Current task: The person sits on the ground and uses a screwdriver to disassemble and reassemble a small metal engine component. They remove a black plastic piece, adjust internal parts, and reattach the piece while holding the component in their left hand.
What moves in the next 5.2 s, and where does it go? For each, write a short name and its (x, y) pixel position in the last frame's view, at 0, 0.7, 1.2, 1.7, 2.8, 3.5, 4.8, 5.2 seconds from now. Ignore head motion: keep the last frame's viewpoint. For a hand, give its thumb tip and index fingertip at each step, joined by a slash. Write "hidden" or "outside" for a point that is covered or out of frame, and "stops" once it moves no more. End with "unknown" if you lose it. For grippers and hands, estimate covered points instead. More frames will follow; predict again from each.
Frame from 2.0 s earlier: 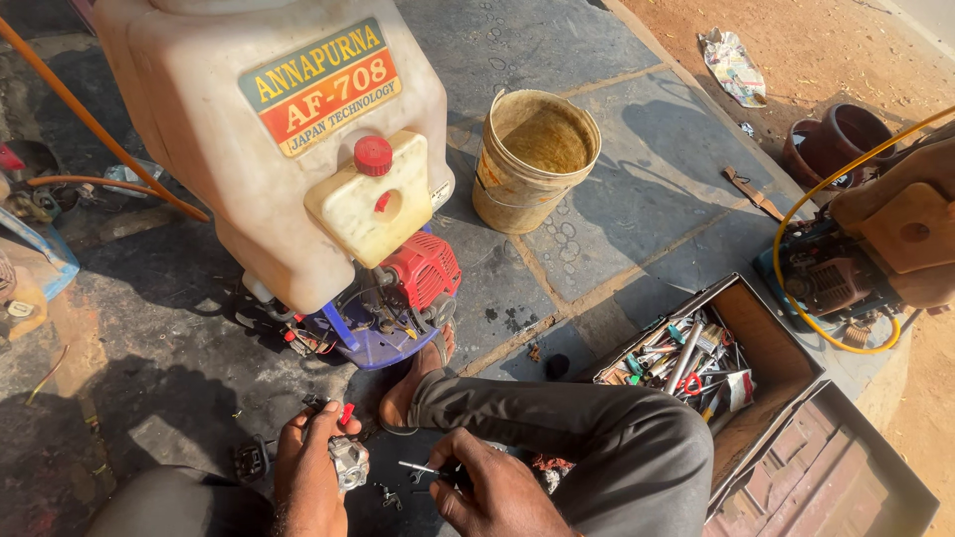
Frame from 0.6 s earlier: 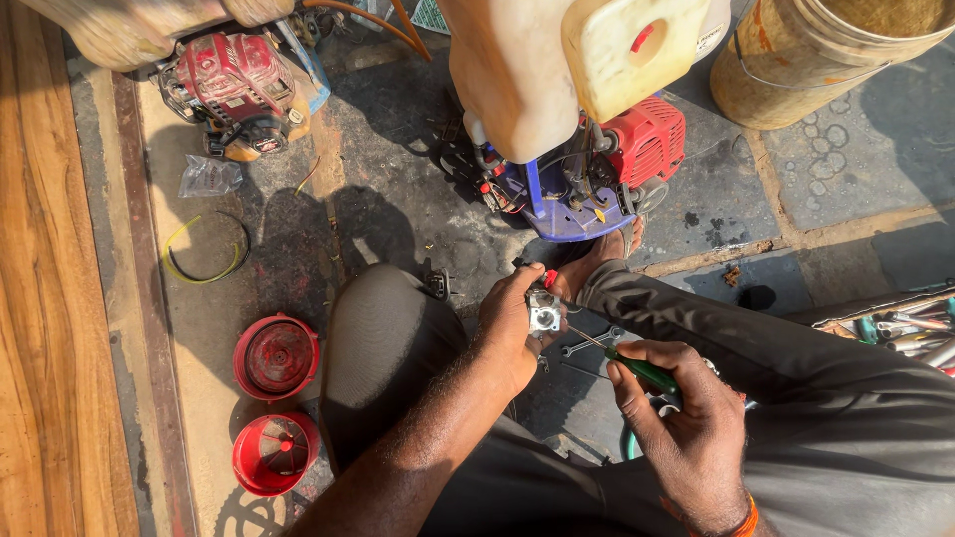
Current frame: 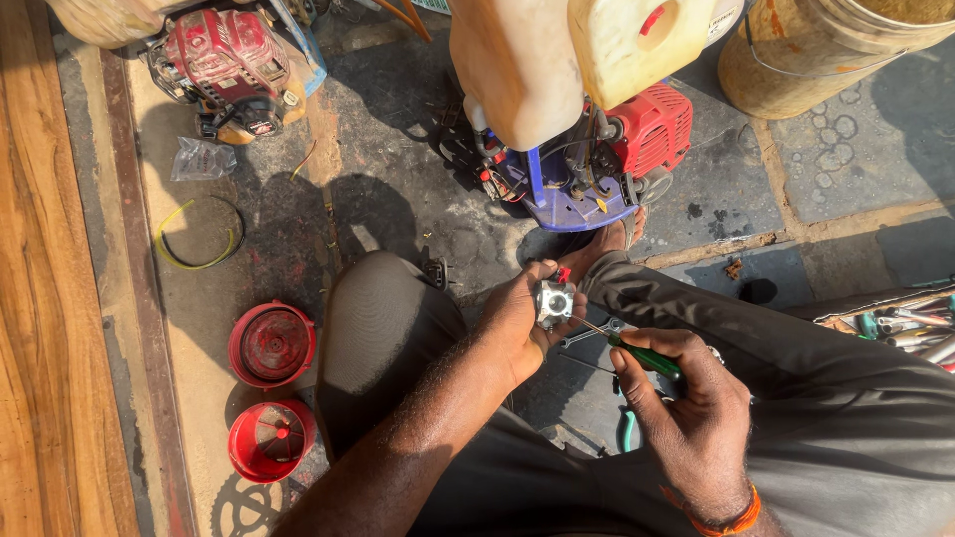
green-handled screwdriver: (639, 352) (608, 361) (613, 373) (592, 369) (598, 349) (612, 352) (612, 367) (613, 371)
left hand: (546, 265)/(559, 275) (542, 261)/(560, 275) (540, 250)/(555, 269) (536, 253)/(535, 262) (547, 254)/(544, 264) (549, 250)/(557, 262) (553, 261)/(563, 272) (553, 260)/(562, 268)
right hand: (616, 364)/(627, 339) (581, 364)/(601, 345) (583, 366)/(600, 352) (576, 368)/(588, 349) (585, 337)/(594, 329) (589, 341)/(596, 324) (588, 372)/(598, 351) (585, 370)/(595, 353)

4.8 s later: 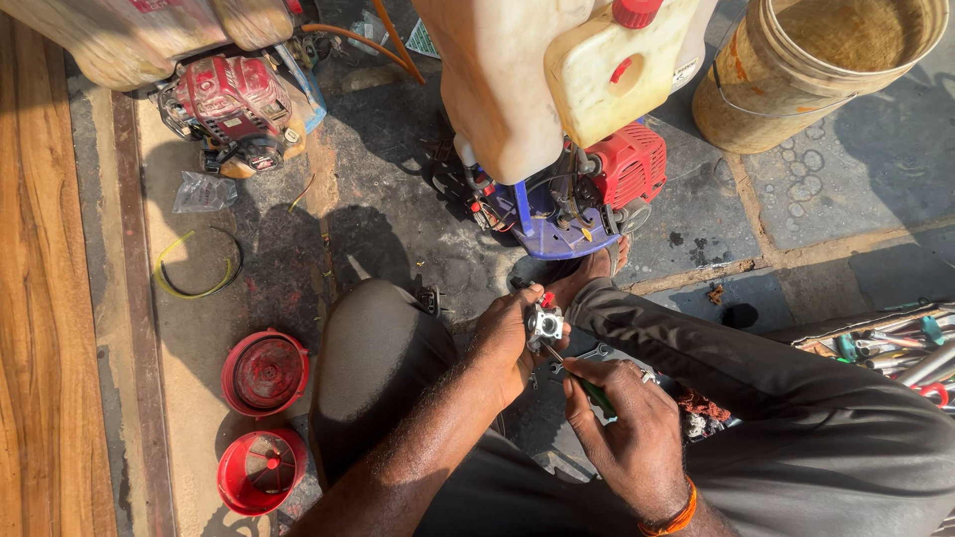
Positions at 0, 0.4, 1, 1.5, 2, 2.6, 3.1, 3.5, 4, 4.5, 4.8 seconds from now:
small metal carburetor with red lever: (546, 322) (544, 321) (548, 317) (549, 318) (545, 319) (546, 318) (548, 320) (542, 318) (643, 426) (577, 477) (436, 489)
green-handled screwdriver: (588, 386) (589, 390) (593, 385) (592, 394) (590, 392) (578, 397) (574, 403) (604, 410) (797, 344) (806, 347) (809, 354)
left hand: (534, 287)/(544, 298) (534, 286)/(543, 294) (550, 269)/(558, 279) (547, 272)/(554, 281) (536, 277)/(536, 284) (531, 277)/(525, 280) (530, 278)/(519, 280) (534, 274)/(532, 279) (674, 378)/(682, 338) (591, 419)/(567, 377) (428, 402)/(415, 365)
right hand: (565, 392)/(574, 372) (563, 390)/(571, 373) (569, 385)/(579, 366) (569, 392)/(580, 375) (564, 390)/(573, 370) (557, 400)/(563, 367) (555, 409)/(557, 378) (581, 406)/(580, 387) (798, 368)/(781, 346) (773, 374)/(788, 356) (771, 370)/(788, 357)

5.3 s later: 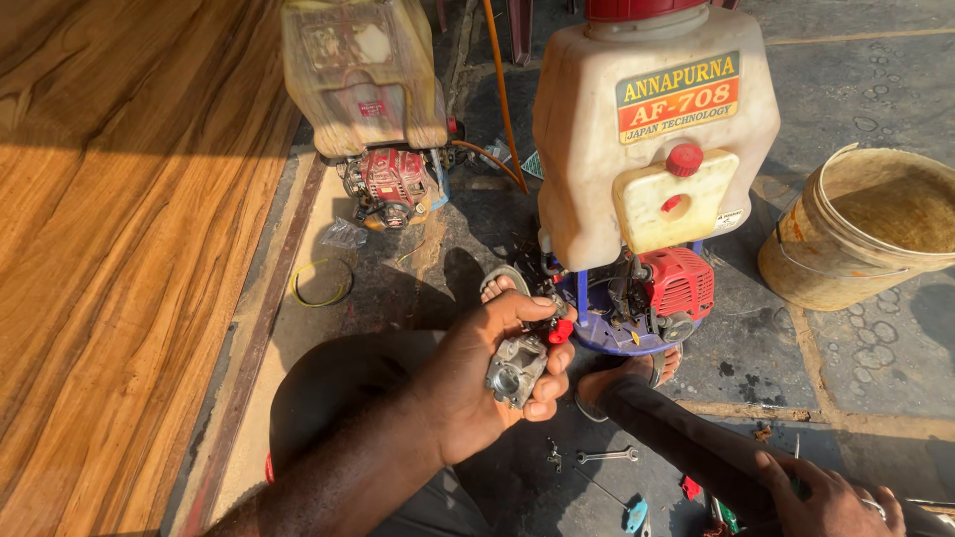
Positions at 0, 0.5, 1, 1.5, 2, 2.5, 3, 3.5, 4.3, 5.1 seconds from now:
small metal carburetor with red lever: (518, 365) (556, 342) (551, 296) (556, 294) (532, 250) (546, 267) (546, 269) (553, 269) (549, 277) (544, 277)
green-handled screwdriver: (797, 459) (756, 431) (722, 407) (691, 373) (606, 330) (570, 325) (562, 331) (561, 333) (573, 339) (582, 339)
left hand: (539, 305)/(556, 327) (583, 287)/(602, 295) (564, 251)/(571, 265) (564, 248)/(577, 260) (524, 217)/(524, 225) (538, 234)/(532, 240) (534, 237)/(538, 252) (541, 238)/(540, 246) (539, 239)/(549, 255) (532, 240)/(537, 255)
right hand: (753, 492)/(759, 452) (724, 428)/(750, 431) (694, 406)/(709, 410) (674, 383)/(707, 359) (602, 337)/(609, 321) (554, 330)/(568, 316) (545, 334)/(559, 320) (546, 333)/(560, 318) (559, 340)/(571, 328) (569, 334)/(582, 329)

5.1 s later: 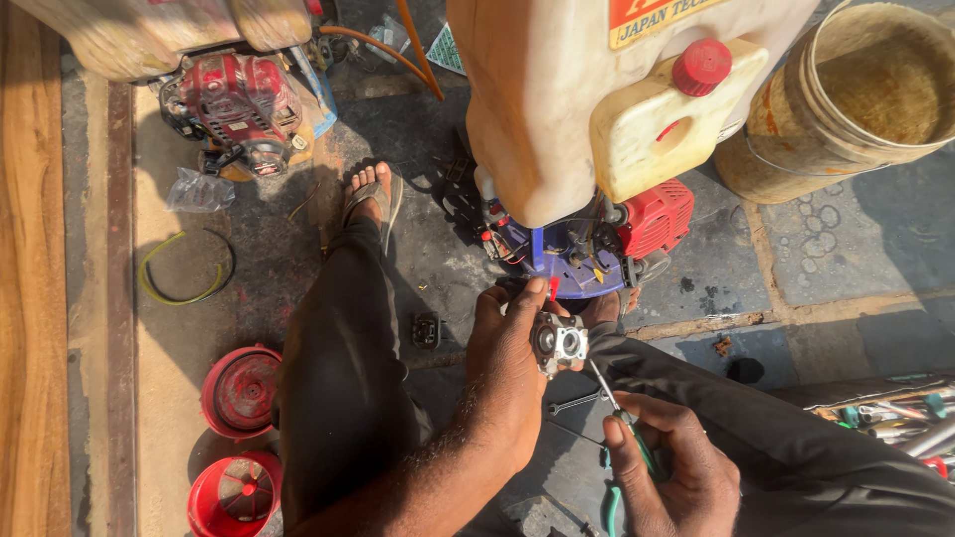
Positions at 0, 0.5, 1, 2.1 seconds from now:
small metal carburetor with red lever: (560, 340) (529, 347) (528, 348) (581, 375)
green-handled screwdriver: (628, 427) (602, 425) (659, 408) (716, 341)
left hand: (531, 283)/(536, 295) (510, 294)/(509, 301) (509, 292)/(514, 298) (559, 323)/(591, 314)
right hand: (609, 422)/(621, 403) (582, 413)/(596, 406) (648, 395)/(648, 388) (727, 341)/(722, 325)

